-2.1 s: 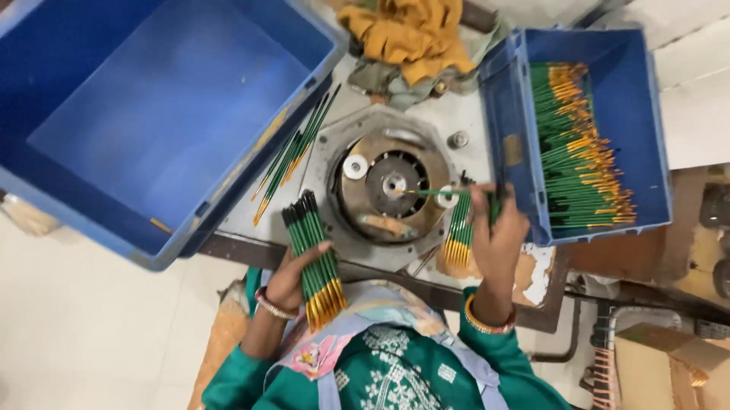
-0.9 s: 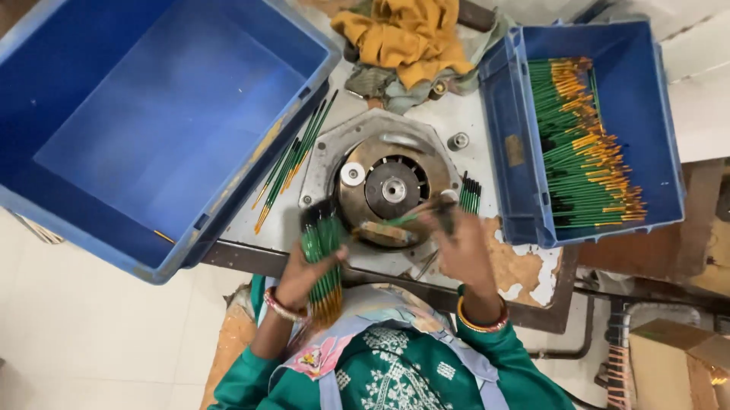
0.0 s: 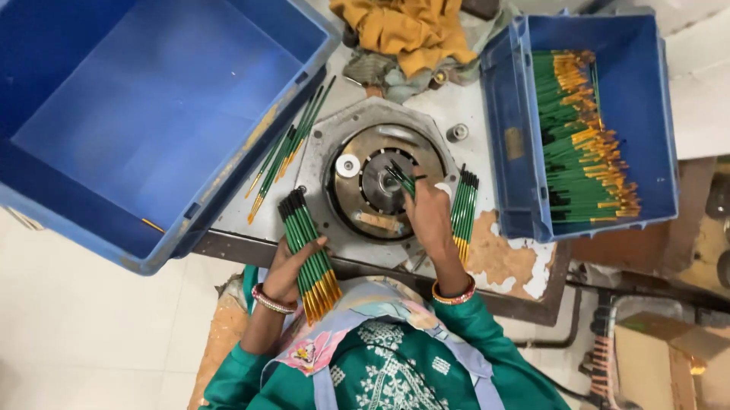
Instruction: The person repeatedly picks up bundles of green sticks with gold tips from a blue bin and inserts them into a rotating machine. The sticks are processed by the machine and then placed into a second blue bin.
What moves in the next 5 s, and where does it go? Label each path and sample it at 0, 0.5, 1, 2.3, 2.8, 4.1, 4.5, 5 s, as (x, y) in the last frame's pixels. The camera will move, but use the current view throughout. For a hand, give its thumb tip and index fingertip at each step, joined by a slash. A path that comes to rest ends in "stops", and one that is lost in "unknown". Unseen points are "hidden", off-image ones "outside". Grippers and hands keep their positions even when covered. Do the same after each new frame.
large bundle of green gold-tipped brushes: (308, 253) (311, 265) (301, 253) (317, 257) (313, 255) (350, 259) (348, 262) (320, 251)
small bundle of green gold-tipped brushes: (405, 182) (415, 200) (461, 219) (427, 186) (440, 189) (401, 225) (404, 234) (401, 261)
left hand: (320, 247)/(317, 237) (327, 264)/(324, 244) (324, 248)/(320, 240) (330, 240)/(325, 236) (324, 239)/(322, 235) (373, 270)/(368, 242) (372, 272)/(365, 247) (339, 247)/(333, 235)
right hand: (406, 192)/(413, 171) (413, 206)/(413, 187) (425, 213)/(422, 200) (441, 200)/(442, 187) (433, 188)/(437, 181) (396, 205)/(386, 204) (401, 210)/(388, 205) (389, 239)/(382, 243)

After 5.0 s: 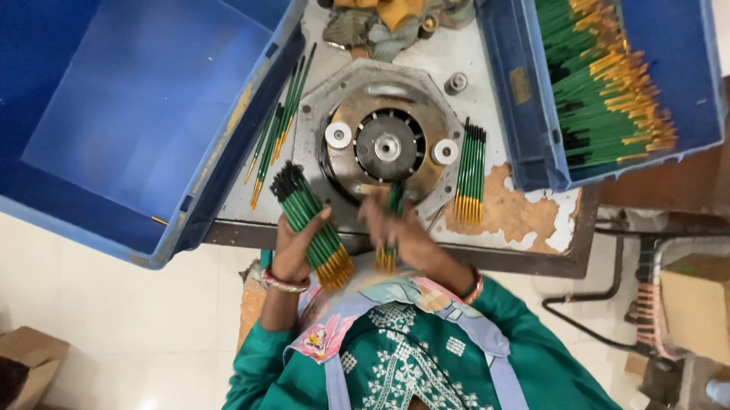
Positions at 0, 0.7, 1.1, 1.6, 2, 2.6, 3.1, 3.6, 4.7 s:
large bundle of green gold-tipped brushes: (310, 225) (299, 230) (310, 228) (320, 225) (310, 218) (303, 234) (328, 230) (307, 227) (318, 226)
small bundle of green gold-tipped brushes: (390, 225) (464, 152) (391, 147) (363, 206) (464, 148) (391, 152) (384, 207) (404, 157) (496, 146)
left hand: (327, 219)/(321, 208) (306, 214)/(303, 206) (317, 215)/(317, 204) (341, 232)/(337, 221) (326, 215)/(319, 206) (321, 227)/(315, 217) (348, 240)/(342, 225) (324, 227)/(322, 217) (334, 215)/(327, 203)
right hand: (375, 205)/(369, 209) (434, 139)/(436, 142) (396, 157)/(398, 133) (368, 189)/(372, 175) (435, 149)/(437, 142) (394, 157)/(393, 139) (371, 203)/(375, 191) (412, 162)/(417, 153) (431, 150)/(439, 152)

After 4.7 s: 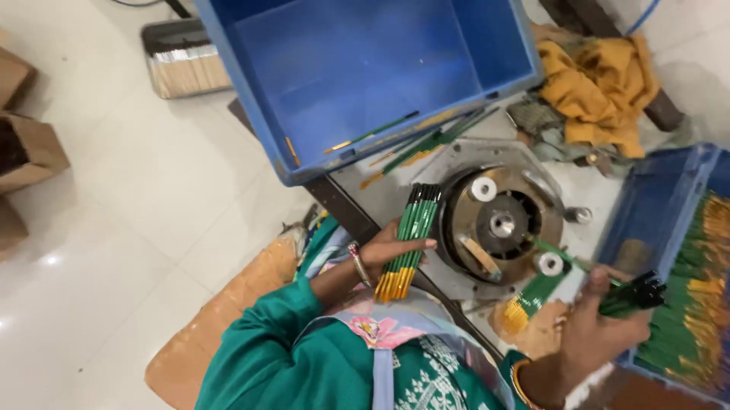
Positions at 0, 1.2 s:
small bundle of green gold-tipped brushes: (630, 297) (599, 295)
left hand: (433, 244)/(427, 229) (419, 247)/(418, 236)
right hand: (565, 258)/(565, 263) (574, 265)/(581, 267)

